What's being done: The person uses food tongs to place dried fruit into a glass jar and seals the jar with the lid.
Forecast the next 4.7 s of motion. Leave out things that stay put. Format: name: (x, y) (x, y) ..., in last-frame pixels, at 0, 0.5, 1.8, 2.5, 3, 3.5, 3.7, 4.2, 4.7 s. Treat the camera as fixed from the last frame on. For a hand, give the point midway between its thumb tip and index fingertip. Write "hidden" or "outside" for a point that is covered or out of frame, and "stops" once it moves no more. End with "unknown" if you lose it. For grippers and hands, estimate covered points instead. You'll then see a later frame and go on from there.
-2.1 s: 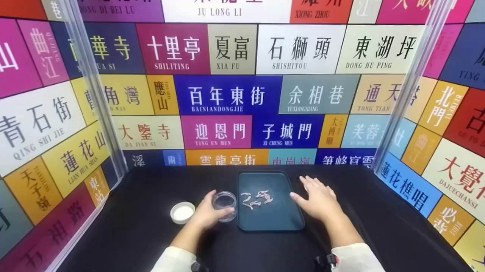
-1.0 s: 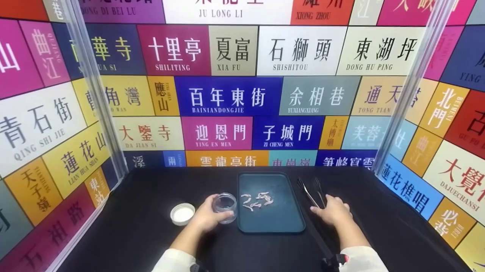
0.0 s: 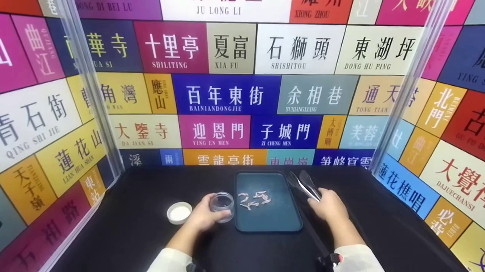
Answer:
metal food tongs with black tips: (308, 188) (294, 188) (282, 199) (283, 197) (280, 192) (274, 189) (272, 188) (263, 189) (251, 196)
right hand: (319, 191) (306, 191) (294, 200) (294, 197) (292, 193) (286, 190) (284, 190) (275, 191) (263, 196)

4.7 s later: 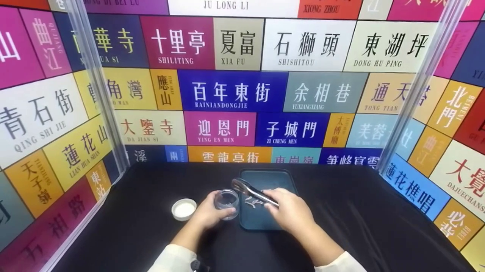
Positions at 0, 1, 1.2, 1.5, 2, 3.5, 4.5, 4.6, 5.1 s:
metal food tongs with black tips: (256, 193) (254, 195) (254, 196) (263, 193) (280, 188) (291, 200) stops
right hand: (268, 194) (265, 196) (265, 196) (273, 191) (290, 188) (303, 201) (306, 202) (306, 202) (304, 199)

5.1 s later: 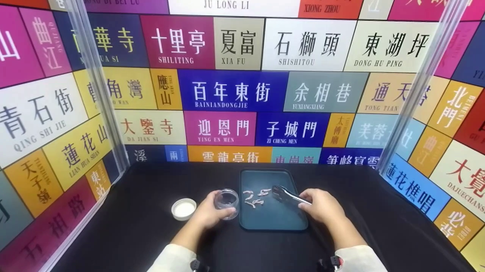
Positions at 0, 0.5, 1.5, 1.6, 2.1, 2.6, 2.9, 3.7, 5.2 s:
metal food tongs with black tips: (293, 197) (288, 194) (271, 190) (269, 190) (255, 194) (250, 197) (250, 197) (272, 188) (282, 197)
right hand: (304, 199) (299, 196) (282, 192) (279, 192) (267, 195) (263, 198) (262, 199) (283, 189) (295, 198)

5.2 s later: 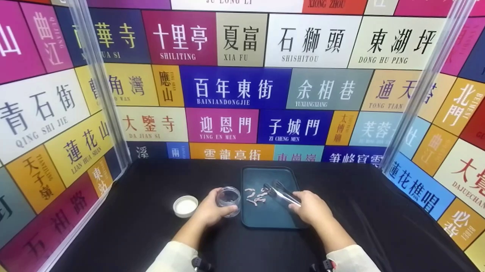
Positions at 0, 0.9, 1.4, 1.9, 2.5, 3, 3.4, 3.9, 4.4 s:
metal food tongs with black tips: (284, 195) (284, 194) (283, 189) (280, 186) (274, 185) (264, 187) (259, 190) stops
curled dried fruit strip: (264, 189) (262, 187) (260, 182) (257, 177) (248, 175) (237, 178) (231, 182) (226, 188) hidden
right hand: (297, 196) (297, 196) (294, 192) (293, 188) (285, 186) (276, 189) (270, 192) (267, 195) (270, 190)

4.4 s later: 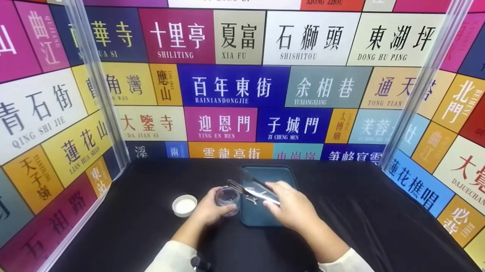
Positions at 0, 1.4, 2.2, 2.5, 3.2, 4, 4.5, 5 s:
metal food tongs with black tips: (256, 191) (279, 192) (280, 194) (280, 194) (280, 194) (280, 192) (278, 189) (273, 185)
right hand: (269, 189) (291, 192) (291, 195) (292, 196) (293, 196) (292, 194) (290, 191) (285, 188)

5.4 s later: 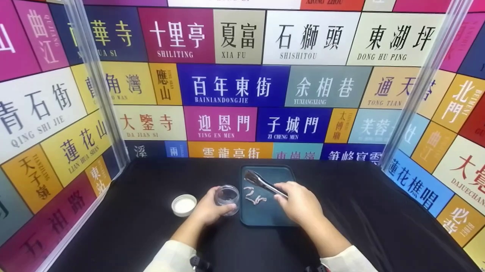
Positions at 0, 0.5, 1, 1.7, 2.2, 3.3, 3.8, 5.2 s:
metal food tongs with black tips: (267, 184) (259, 187) (252, 190) (251, 191) (252, 192) (275, 193) (276, 196) (278, 196)
pale dried fruit strip: hidden (236, 183) (227, 186) (225, 188) hidden hidden hidden hidden
right hand: (279, 187) (271, 190) (265, 193) (263, 193) (265, 191) (287, 193) (290, 197) (290, 197)

